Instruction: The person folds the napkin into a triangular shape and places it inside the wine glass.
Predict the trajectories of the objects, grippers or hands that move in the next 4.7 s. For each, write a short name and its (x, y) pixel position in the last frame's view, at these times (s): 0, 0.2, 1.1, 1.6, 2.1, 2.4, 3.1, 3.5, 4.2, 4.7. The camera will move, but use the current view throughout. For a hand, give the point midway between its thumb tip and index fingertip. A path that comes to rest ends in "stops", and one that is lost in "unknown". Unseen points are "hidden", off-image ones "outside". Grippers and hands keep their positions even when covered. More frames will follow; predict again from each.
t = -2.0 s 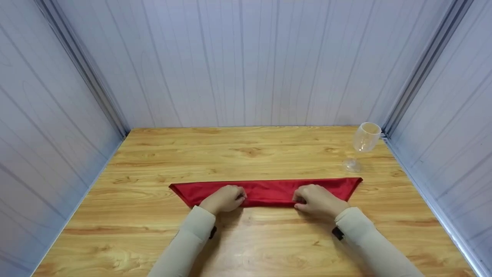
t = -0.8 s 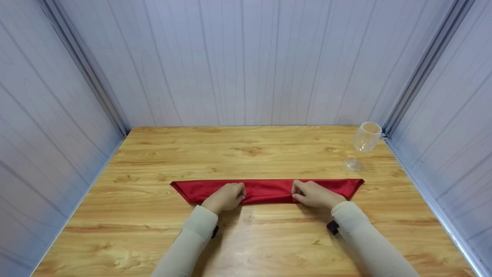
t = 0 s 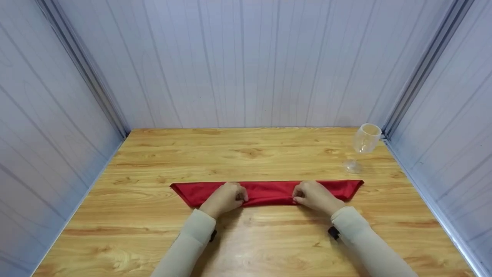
left hand: (242, 200) (242, 200) (242, 210) (242, 203) (242, 199) (241, 198) (240, 199) (241, 199) (244, 203) (244, 199)

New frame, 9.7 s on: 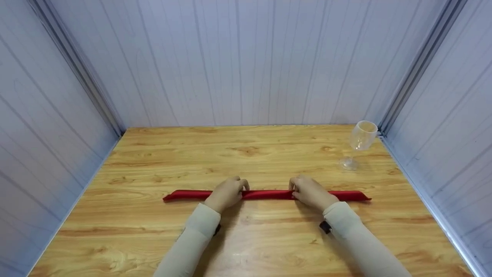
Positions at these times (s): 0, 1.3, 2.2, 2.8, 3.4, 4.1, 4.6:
red cloth napkin: (268, 195) (267, 194) (268, 194) (267, 193) (267, 187) (266, 166) (268, 157)
left hand: (241, 190) (255, 194) (257, 195) (260, 195) (259, 188) (259, 166) (262, 159)
right hand: (290, 191) (279, 193) (276, 194) (273, 194) (270, 188) (269, 167) (272, 158)

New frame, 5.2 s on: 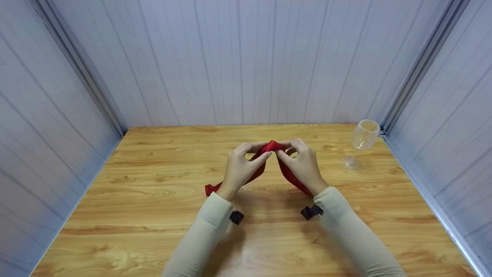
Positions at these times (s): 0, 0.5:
red cloth napkin: (272, 147) (271, 137)
left hand: (266, 147) (268, 136)

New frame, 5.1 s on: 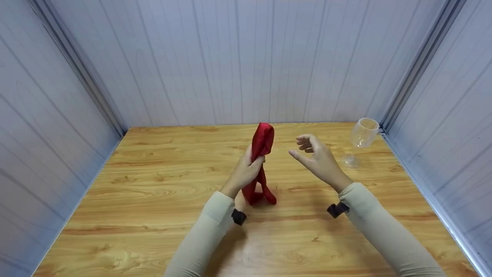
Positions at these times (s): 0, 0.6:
right hand: (291, 144) (324, 155)

